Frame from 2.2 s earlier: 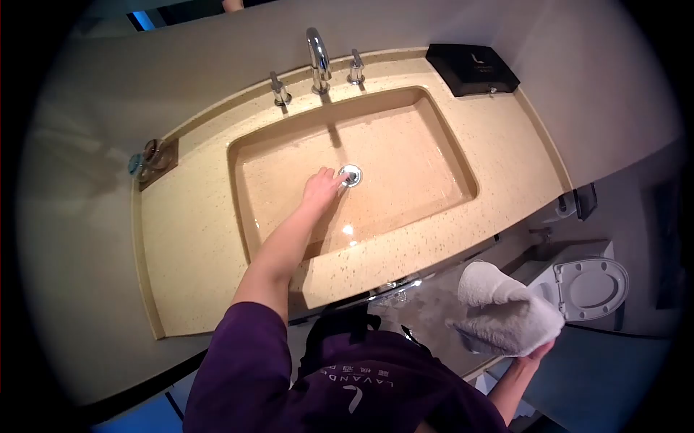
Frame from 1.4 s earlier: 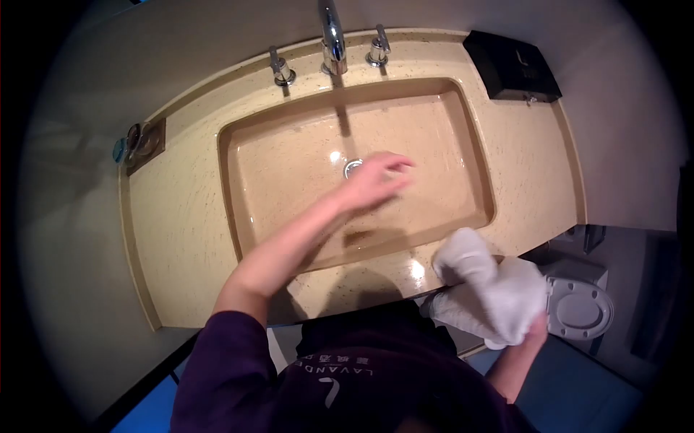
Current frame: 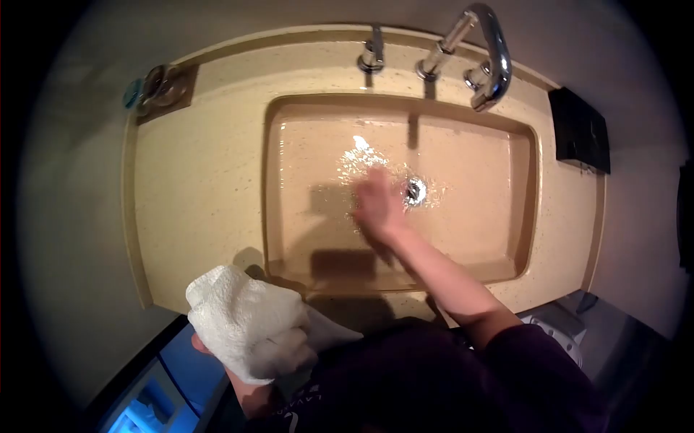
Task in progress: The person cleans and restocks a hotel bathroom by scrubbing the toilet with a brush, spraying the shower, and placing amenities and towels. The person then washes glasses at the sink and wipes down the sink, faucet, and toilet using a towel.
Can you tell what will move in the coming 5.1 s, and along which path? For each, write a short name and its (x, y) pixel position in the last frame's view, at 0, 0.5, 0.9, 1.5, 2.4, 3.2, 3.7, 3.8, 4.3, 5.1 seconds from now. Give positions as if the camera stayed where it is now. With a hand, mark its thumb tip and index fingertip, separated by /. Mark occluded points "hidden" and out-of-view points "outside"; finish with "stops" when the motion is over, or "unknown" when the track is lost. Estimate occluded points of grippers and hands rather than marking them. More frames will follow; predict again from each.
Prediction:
white towel: (256, 323) (275, 300) (292, 318) (287, 318) (307, 333) (305, 348) (303, 334) (308, 329) (348, 349) (469, 417)
left hand: (197, 335)/(221, 319) (214, 308)/(243, 290) (232, 328)/(260, 310) (241, 330)/(270, 310) (272, 342)/(292, 299) (282, 368)/(287, 313) (274, 349)/(288, 299) (278, 345)/(294, 292) (339, 369)/(360, 315) outside
right hand: (345, 210)/(344, 183) (456, 178)/(459, 162) (463, 177)/(465, 165) (291, 197)/(285, 161) (481, 243)/(485, 239) (345, 268)/(333, 257) (349, 232)/(343, 217) (319, 249)/(308, 238) (413, 292)/(396, 248) (587, 328)/(597, 310)

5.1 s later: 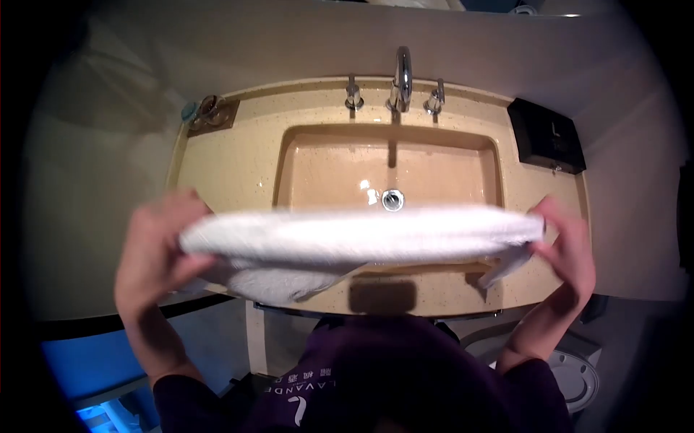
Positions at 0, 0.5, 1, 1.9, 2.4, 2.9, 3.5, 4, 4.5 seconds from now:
white towel: (358, 238) (368, 138) (367, 118) (327, 152) (349, 113) (333, 122) (354, 117) (391, 111) (451, 125)
left hand: (220, 256)/(204, 228) (208, 156)/(191, 139) (193, 105)/(202, 84) (276, 124)/(269, 123) (353, 106)/(346, 107) (332, 116)/(330, 112) (362, 113)/(363, 110) (400, 104)/(396, 100) (444, 116)/(435, 103)
right hand: (525, 241)/(528, 220) (580, 164)/(580, 154) (563, 150)/(557, 140) (411, 183)/(402, 176) (368, 101)/(370, 96) (335, 122)/(335, 112) (365, 116)/(365, 102) (398, 113)/(402, 102) (480, 111)/(494, 104)

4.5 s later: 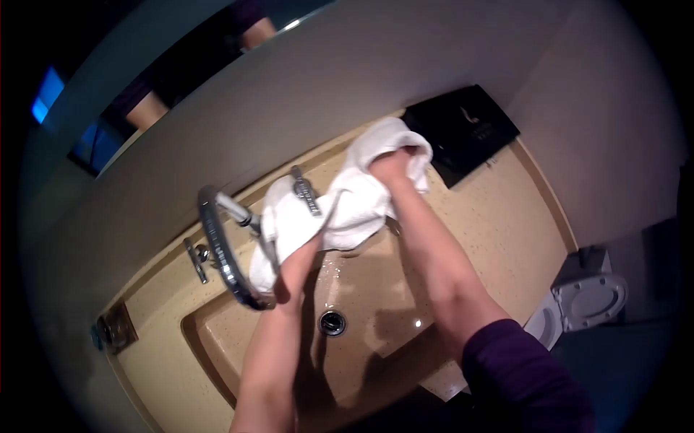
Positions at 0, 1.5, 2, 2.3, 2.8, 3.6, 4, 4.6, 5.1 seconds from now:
white towel: (342, 202) (315, 235) (280, 254) (261, 281) (263, 252) (361, 257) (345, 224) (317, 312) (270, 340)
left hand: (326, 205)/(307, 191) (315, 223)/(301, 204) (243, 206)/(243, 199) (231, 257)/(220, 241) (254, 256)/(238, 231) (279, 275)/(269, 259) (236, 288)/(223, 275) (293, 330)/(285, 319) (287, 392)/(261, 377)
right hand: (366, 155)/(379, 131) (321, 221)/(321, 201) (317, 271)/(313, 262) (369, 288)/(361, 271) (276, 234)/(266, 210) (366, 206)/(361, 181) (408, 181)/(406, 168) (387, 291)/(388, 264) (269, 347)/(249, 330)

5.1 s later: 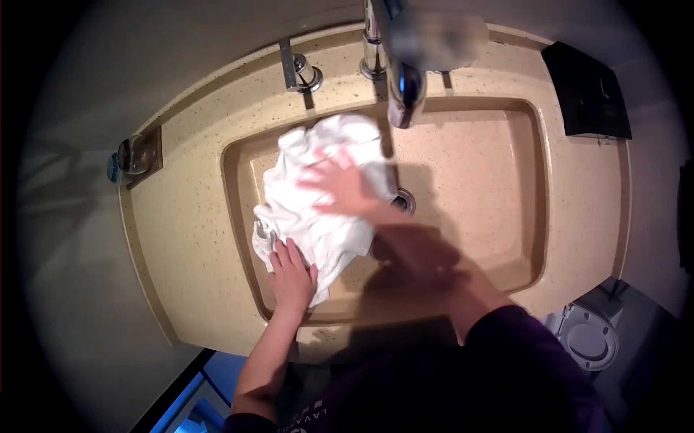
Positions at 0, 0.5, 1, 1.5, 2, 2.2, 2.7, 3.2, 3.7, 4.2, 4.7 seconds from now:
white towel: (320, 200) (416, 257) (300, 245) (322, 284) (511, 209) (373, 51) (385, 216) (161, 152) (234, 346) (404, 354) (474, 365)
left hand: (312, 267)/(290, 240) (360, 279)/(361, 277) (302, 284)/(300, 266) (204, 300)/(186, 288) (228, 285)/(206, 273) (228, 283)/(206, 268) (220, 287)/(205, 270) (188, 316)/(177, 303) (175, 367)/(168, 355) (271, 391)/(257, 378) (383, 376)/(382, 369)
right hand: (316, 207)/(302, 180) (486, 258)/(496, 241) (304, 221)/(314, 195) (334, 302)/(308, 300) (531, 226)/(535, 182) (409, 43)/outside (418, 209)/(409, 169) (176, 184)/(167, 162) (254, 369)/(245, 361) (404, 370)/(403, 364) (489, 353)/(481, 346)

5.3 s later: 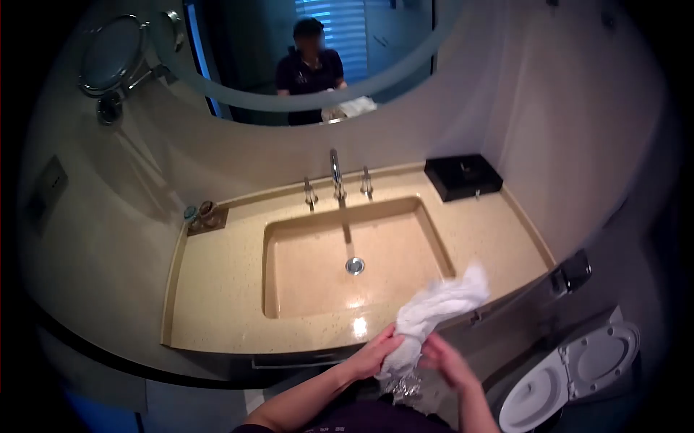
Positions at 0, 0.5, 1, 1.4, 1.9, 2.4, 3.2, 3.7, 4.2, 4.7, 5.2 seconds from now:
white towel: (428, 319) (423, 311) (387, 197) (375, 225) (392, 42) (339, 116) (433, 171) (423, 178) (411, 181) (367, 215) (497, 180)
left hand: (405, 339)/(412, 326) (426, 277)/(407, 234) (337, 193)/(338, 184) (326, 138)/(318, 135) (268, 273)/(255, 252) (266, 274)/(256, 252) (263, 272)/(258, 249) stops
right hand: (431, 343)/(421, 335) (454, 317)/(473, 273) (467, 202)/(463, 187) (407, 180)/(398, 180) (379, 32)/(392, 28) (334, 122)/(322, 117) (426, 162)/(427, 153) (397, 181)/(396, 170) (384, 186)/(382, 172) (368, 205)/(365, 190) (525, 199)/(524, 185)

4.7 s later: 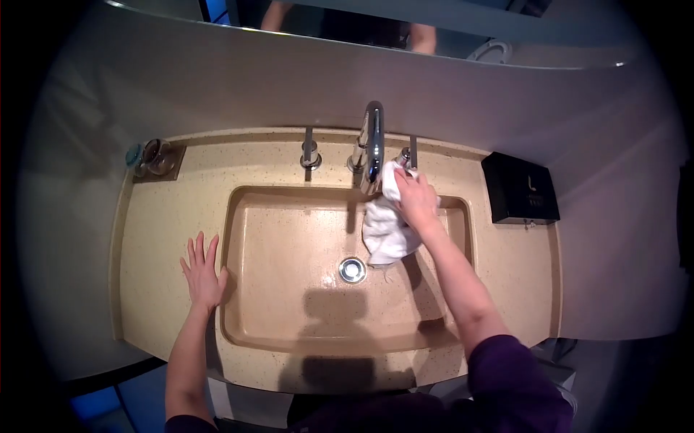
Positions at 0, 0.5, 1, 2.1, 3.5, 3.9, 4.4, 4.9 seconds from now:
white towel: (393, 216) (589, 296) outside outside (457, 432) (506, 415) (522, 400) (520, 397)
left hand: (221, 274)/(214, 240) (223, 269)/(212, 242) outside (423, 431)/(426, 417) outside/(426, 427) stops
right hand: (399, 201)/(402, 175) (598, 353)/(605, 325) outside outside outside/(458, 429) (504, 412)/(501, 411) (525, 403)/(531, 396) (519, 400)/(518, 395)

